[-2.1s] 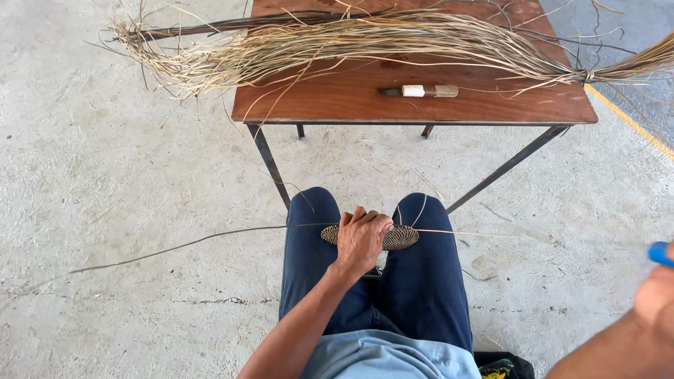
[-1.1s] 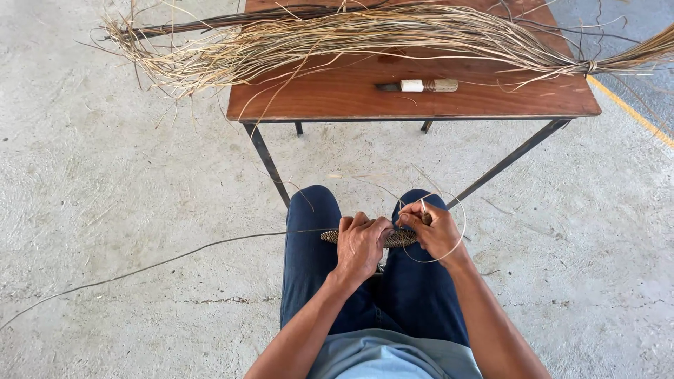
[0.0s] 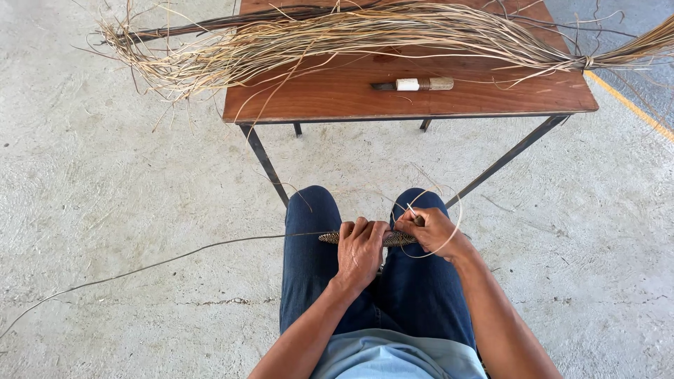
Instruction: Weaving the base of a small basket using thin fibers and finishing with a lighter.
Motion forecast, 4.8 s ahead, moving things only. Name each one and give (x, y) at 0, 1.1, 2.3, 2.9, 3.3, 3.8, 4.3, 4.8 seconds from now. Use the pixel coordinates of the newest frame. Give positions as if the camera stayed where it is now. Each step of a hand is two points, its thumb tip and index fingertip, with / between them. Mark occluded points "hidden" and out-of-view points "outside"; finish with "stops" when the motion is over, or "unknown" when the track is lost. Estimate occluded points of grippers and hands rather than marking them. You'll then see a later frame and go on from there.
pale weaving fiber strand: (459, 216) (457, 214) (448, 226) (469, 268) (467, 276) (476, 288) (468, 280) (462, 275)

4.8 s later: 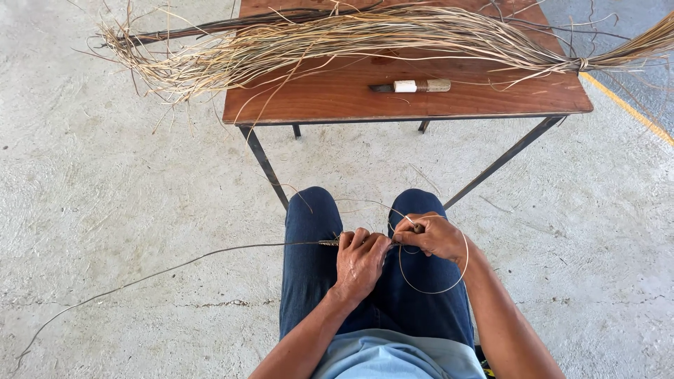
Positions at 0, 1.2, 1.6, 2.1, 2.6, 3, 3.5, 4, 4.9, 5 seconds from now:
oval woven basket base: (368, 243) (387, 274) (401, 267) stops
small knife with white-wrapped handle: (410, 86) (410, 86) (412, 88) (426, 95) (463, 259) (458, 264) (465, 266) (471, 267) (441, 264) (437, 268)
blue-handled awl: (417, 227) (434, 246) (447, 246) (464, 245) (483, 245) (476, 256) (482, 252) hidden hidden hidden
pale weaving fiber strand: (461, 276) (387, 326) (398, 325) (397, 324) (404, 319) (407, 319) (408, 322) (408, 313) (379, 316) (409, 249)
left hand: (390, 245)/(386, 245) (403, 248)/(403, 256) (384, 223)/(391, 237) (388, 217)/(397, 236) (404, 233)/(403, 255) (415, 250)/(413, 270) (412, 253)/(405, 274) (407, 244)/(407, 266) (412, 249)/(402, 253) (412, 251)/(402, 254)
right hand: (395, 237)/(395, 239) (414, 261)/(444, 262) (417, 111)/(408, 97) (420, 103)/(426, 87) (459, 239)/(445, 246) (445, 252)/(437, 240) (454, 253)/(449, 239) (459, 240)/(447, 222) (429, 235)/(421, 220) (427, 235)/(420, 223)

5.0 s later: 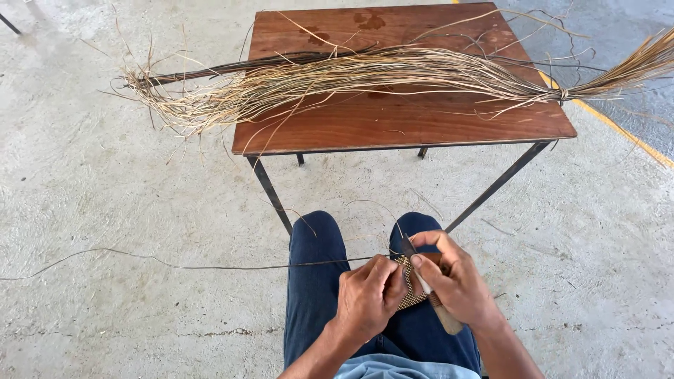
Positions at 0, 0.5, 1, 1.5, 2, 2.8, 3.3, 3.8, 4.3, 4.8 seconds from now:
oval woven basket base: (398, 285) (398, 285) (398, 285) (398, 285) (398, 285) (390, 287) (371, 260) (370, 264) stops
small knife with white-wrapped handle: (429, 287) (439, 287) (446, 289) (459, 278) (408, 117) (401, 119) stops
blue-handled awl: hidden hidden hidden (458, 296) hidden hidden (436, 287) (402, 292) stops
pale weaving fiber strand: (401, 270) (370, 342) (376, 343) (386, 342) (410, 187) (492, 205) (424, 341) (432, 339) (432, 357) (428, 365)
left hand: (403, 271)/(393, 274) (396, 269)/(389, 279) (395, 269)/(390, 281) (358, 236)/(365, 253) (369, 249)/(375, 257) (388, 268)/(380, 262) (381, 254)/(382, 240) (388, 258)/(383, 252) (388, 257)/(384, 252) (393, 260)/(387, 257)
right hand: (418, 256)/(411, 244) (428, 256)/(419, 247) (434, 257)/(423, 247) (446, 246)/(432, 238) (389, 123)/(393, 120) (416, 121)/(423, 104) (428, 294)/(426, 271) (404, 279)/(399, 265) stops

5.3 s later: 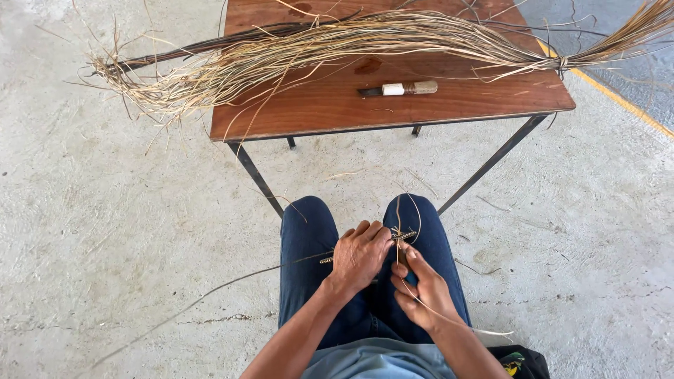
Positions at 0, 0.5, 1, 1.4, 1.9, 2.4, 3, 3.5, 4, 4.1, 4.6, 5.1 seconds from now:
blue-handled awl: (403, 263) (442, 267) (506, 273) (424, 219) (424, 220) (418, 222) (412, 227) (412, 228) (424, 240) (420, 242) (416, 246) (415, 231)
pale weaving fiber strand: (436, 314) (434, 231) (427, 295) (437, 264) (443, 256) (447, 246) (453, 251) (448, 248) (445, 227) (449, 236) (445, 219) (412, 209)
left hand: (390, 240)/(384, 238) (382, 242)/(379, 237) (383, 245)/(381, 238) (376, 245)/(378, 239) (380, 245)/(380, 241) (381, 245)/(381, 241) (381, 245)/(380, 240) (381, 244)/(380, 240) (378, 245)/(382, 238) (379, 246)/(379, 241) stops
right hand: (409, 253)/(395, 245) (415, 240)/(414, 232) (534, 250)/(519, 248) (404, 209)/(400, 208) (404, 213)/(401, 214) (398, 218)/(396, 220) (390, 229)/(390, 232) (392, 233)/(389, 234) (417, 236)/(415, 228) (402, 241)/(402, 231) (401, 248)/(401, 236) (398, 224)/(398, 224)

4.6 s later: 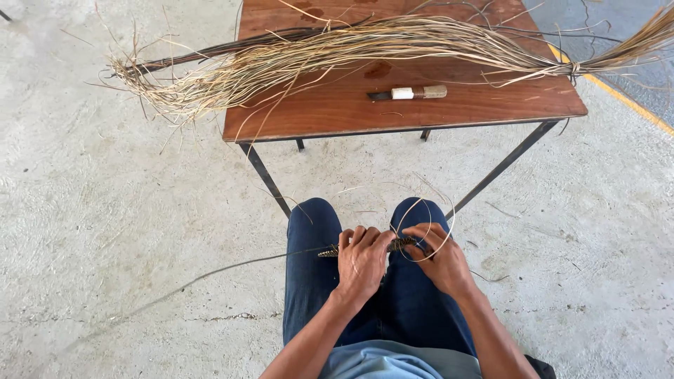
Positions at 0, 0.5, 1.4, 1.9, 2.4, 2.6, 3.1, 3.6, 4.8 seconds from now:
blue-handled awl: (421, 244) (420, 229) hidden hidden (472, 270) (431, 286) (411, 251) (508, 256) (459, 246)
pale weaving fiber strand: (452, 218) (418, 207) (400, 212) (451, 193) (434, 308) (427, 313) (388, 316) (456, 230) (467, 200)
right hand: (407, 246)/(407, 234) (404, 222)/(404, 222) (429, 245)/(424, 241) (394, 251)/(392, 237) (493, 236)/(476, 212) (428, 241)/(416, 233) (400, 242)/(402, 231) (508, 219)/(503, 218) (449, 195)/(443, 194)

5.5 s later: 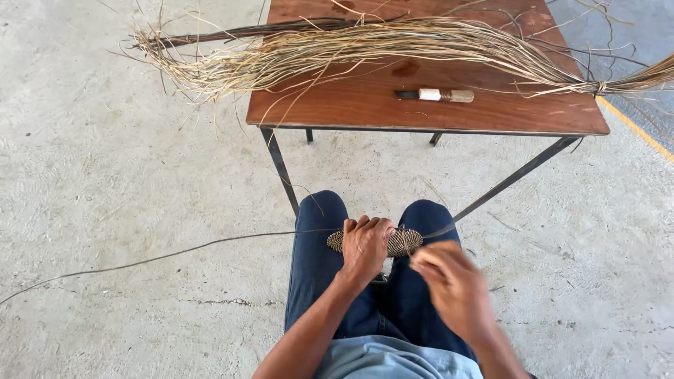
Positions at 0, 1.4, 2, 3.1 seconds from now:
pale weaving fiber strand: (437, 234) (443, 224) (440, 218) (430, 213)
right hand: (428, 263)/(424, 257) (406, 225)/(405, 224) (404, 227)/(404, 236) (416, 226)/(421, 228)

